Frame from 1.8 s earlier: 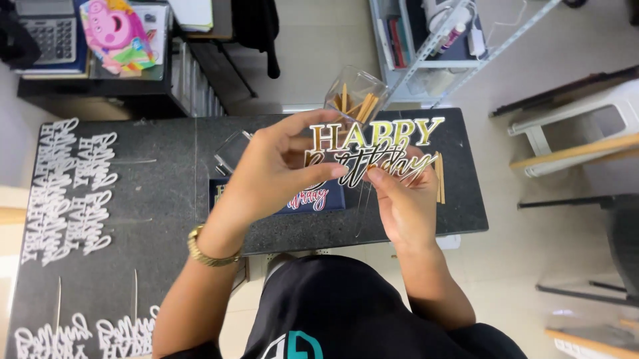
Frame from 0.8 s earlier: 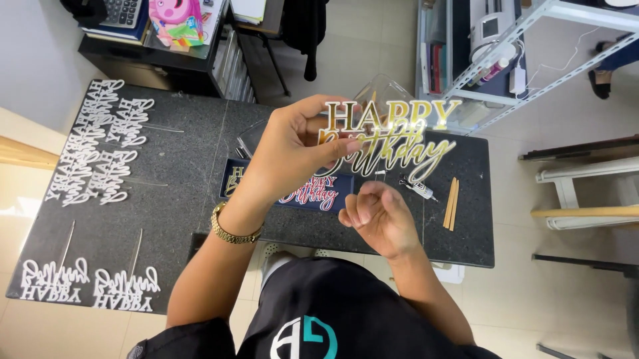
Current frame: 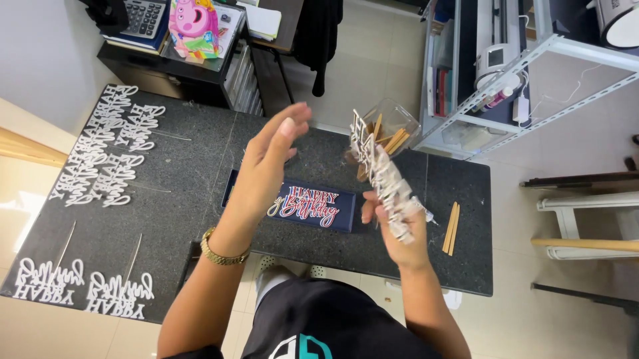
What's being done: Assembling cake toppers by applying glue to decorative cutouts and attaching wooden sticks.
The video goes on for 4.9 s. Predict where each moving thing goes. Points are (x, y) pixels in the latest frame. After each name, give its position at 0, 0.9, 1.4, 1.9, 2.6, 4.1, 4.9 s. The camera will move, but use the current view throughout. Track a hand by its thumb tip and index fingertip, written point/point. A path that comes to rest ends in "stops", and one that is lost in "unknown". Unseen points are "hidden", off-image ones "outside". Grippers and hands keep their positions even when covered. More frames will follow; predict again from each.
gold Happy Birthday topper with white back and clear stick: (382, 177) (293, 156) (175, 194) (174, 146) (183, 124) (196, 126) (196, 126)
left hand: (290, 124)/(313, 112) (283, 185)/(281, 176) (174, 203)/(170, 200) (169, 145)/(168, 144) (153, 118)/(158, 114) (326, 197)/(329, 191) (364, 223)/(368, 218)
right hand: (381, 207)/(365, 197) (335, 175)/(343, 148) (223, 181)/(221, 172) (202, 156)/(200, 150) (218, 139)/(219, 133) (451, 229)/(455, 227) (451, 241)/(453, 242)

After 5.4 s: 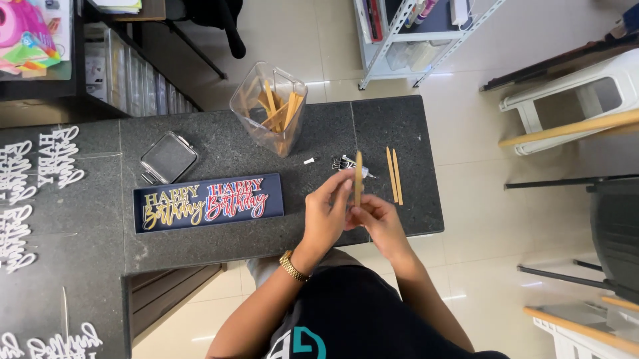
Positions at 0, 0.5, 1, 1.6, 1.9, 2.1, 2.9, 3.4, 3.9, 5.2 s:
pointed clear acrylic stick: (358, 182) (377, 201) (369, 239) hidden hidden hidden hidden (387, 228) (381, 233) (304, 183)
left hand: (349, 185)/(351, 168) (368, 213)/(370, 219) (371, 238)/(362, 252) (372, 245)/(362, 253) (372, 248)/(362, 255) (372, 252)/(362, 258) (372, 253)/(363, 260) (366, 247)/(360, 255) (353, 251)/(349, 255) (287, 197)/(294, 218)
right hand: (351, 209)/(347, 202) (400, 200)/(369, 191) (420, 217)/(398, 234) (419, 226)/(409, 243) (423, 227)/(408, 248) (424, 230)/(410, 250) (415, 232)/(413, 250) (399, 232)/(399, 206) (414, 221)/(408, 225) (293, 247)/(290, 255)

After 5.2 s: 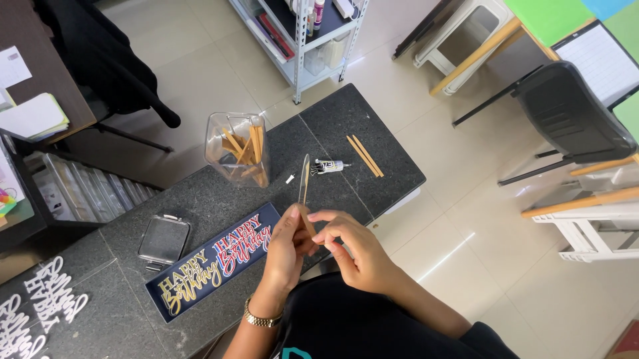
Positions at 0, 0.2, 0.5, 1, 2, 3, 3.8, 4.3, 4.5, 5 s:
pointed clear acrylic stick: (304, 191) (299, 186) (277, 181) (282, 188) hidden hidden hidden (346, 216) (348, 207) (343, 216)
left hand: (295, 209)/(311, 223) (293, 203)/(304, 221) (275, 193)/(291, 205) (285, 203)/(294, 221) (346, 235)/(341, 259) (338, 235)/(337, 260) (338, 230)/(336, 255) (337, 229)/(341, 255) (338, 226)/(347, 247) (334, 226)/(338, 253)
right hand: (326, 240)/(327, 248) (324, 244)/(318, 250) (316, 258)/(323, 267) (371, 203)/(359, 196) (369, 210)/(351, 218) (354, 208)/(344, 228) (352, 208)/(333, 208) (355, 203)/(334, 201) (355, 192)/(336, 188) (348, 193)/(331, 192)

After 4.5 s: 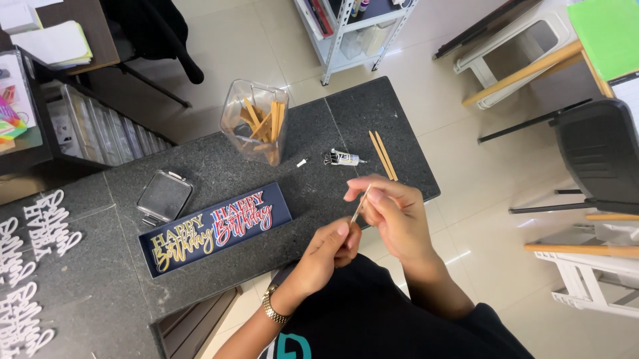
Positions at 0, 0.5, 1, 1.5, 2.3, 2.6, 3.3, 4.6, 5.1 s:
pointed clear acrylic stick: (359, 207) (352, 215) (350, 217) (351, 218) hidden hidden (347, 206) (264, 184) (251, 185)
brown paper backing strip: hidden hidden hidden hidden hidden hidden hidden (275, 272) (299, 341)
left hand: (344, 225)/(348, 248) (340, 224)/(338, 252) (340, 218)/(341, 258) (341, 218)/(345, 258) (342, 216)/(346, 256) (345, 218)/(346, 258) (335, 214)/(345, 249) (253, 194)/(270, 223) (240, 193)/(256, 222)
right hand: (370, 194)/(351, 185) (363, 193)/(344, 188) (356, 193)/(346, 207) (352, 199)/(343, 210) (363, 198)/(350, 224) (363, 203)/(357, 226) (349, 202)/(359, 188) (292, 312)/(293, 316) (312, 316)/(315, 327)

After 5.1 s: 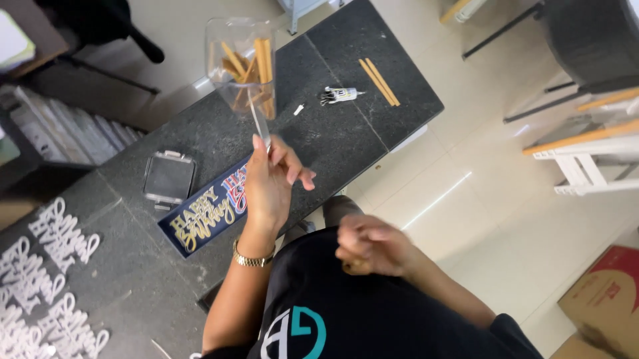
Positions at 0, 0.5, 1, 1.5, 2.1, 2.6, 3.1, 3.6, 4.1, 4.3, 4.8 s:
pointed clear acrylic stick: (262, 128) (329, 124) (406, 96) (420, 79) (410, 61) (407, 49) (426, 70) (406, 100) (387, 129) (379, 140) (330, 143)
left hand: (254, 137)/(277, 166) (333, 130)/(340, 161) (424, 107)/(420, 113) (443, 85)/(431, 89) (446, 76)/(430, 69) (431, 73)/(421, 69) (454, 74)/(448, 67) (425, 68)/(422, 75) (379, 133)/(383, 139) (384, 147)/(381, 153) (252, 216)/(244, 218)
right hand: (359, 240)/(362, 251) (328, 238)/(348, 239) (426, 102)/(431, 109) (448, 66)/(455, 55) (445, 64)/(456, 52) (465, 45)/(462, 43) (452, 46)/(451, 49) (433, 107)/(428, 104) (417, 68)/(417, 62) (399, 82)/(397, 73) (348, 144)/(337, 138)

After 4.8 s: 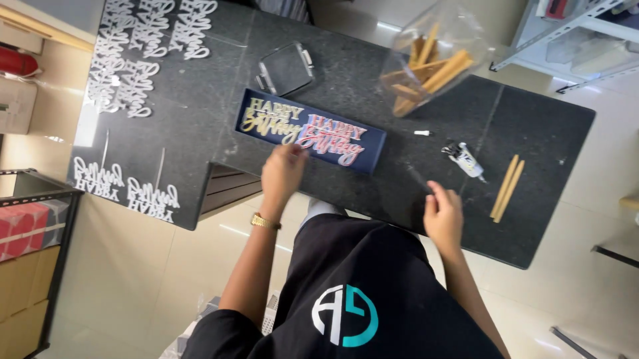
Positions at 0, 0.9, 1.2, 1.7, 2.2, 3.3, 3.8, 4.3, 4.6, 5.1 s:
gold Happy Birthday cutout with white back: (272, 120) (272, 120) (272, 120) (272, 120) (286, 122) (269, 120) (312, 157) (338, 160) (332, 169) (303, 175)
pointed clear acrylic stick: (419, 179) (434, 185) (434, 185) (434, 185) (434, 185) (434, 185) (434, 185) (434, 185) hidden hidden
small glue tube: (466, 162) (466, 162) (466, 162) (466, 162) (466, 162) (466, 162) (466, 162) (466, 162) (467, 144) (568, 206)
left hand: (309, 159)/(304, 153) (292, 141)/(268, 103) (291, 139)/(267, 102) (287, 137)/(279, 112) (282, 136)/(279, 107) (262, 129)/(263, 110) (293, 136)/(301, 115) (341, 166)/(346, 165) (342, 185)/(358, 180) (317, 206)/(355, 175)
right hand: (431, 198)/(429, 185) (399, 186)/(406, 171) (390, 187)/(397, 170) (389, 189)/(395, 172) (390, 191)/(396, 175) (376, 187)/(388, 171) (332, 174)/(326, 171) (459, 171)/(480, 148) (470, 148)/(476, 144) (617, 224)/(582, 181)

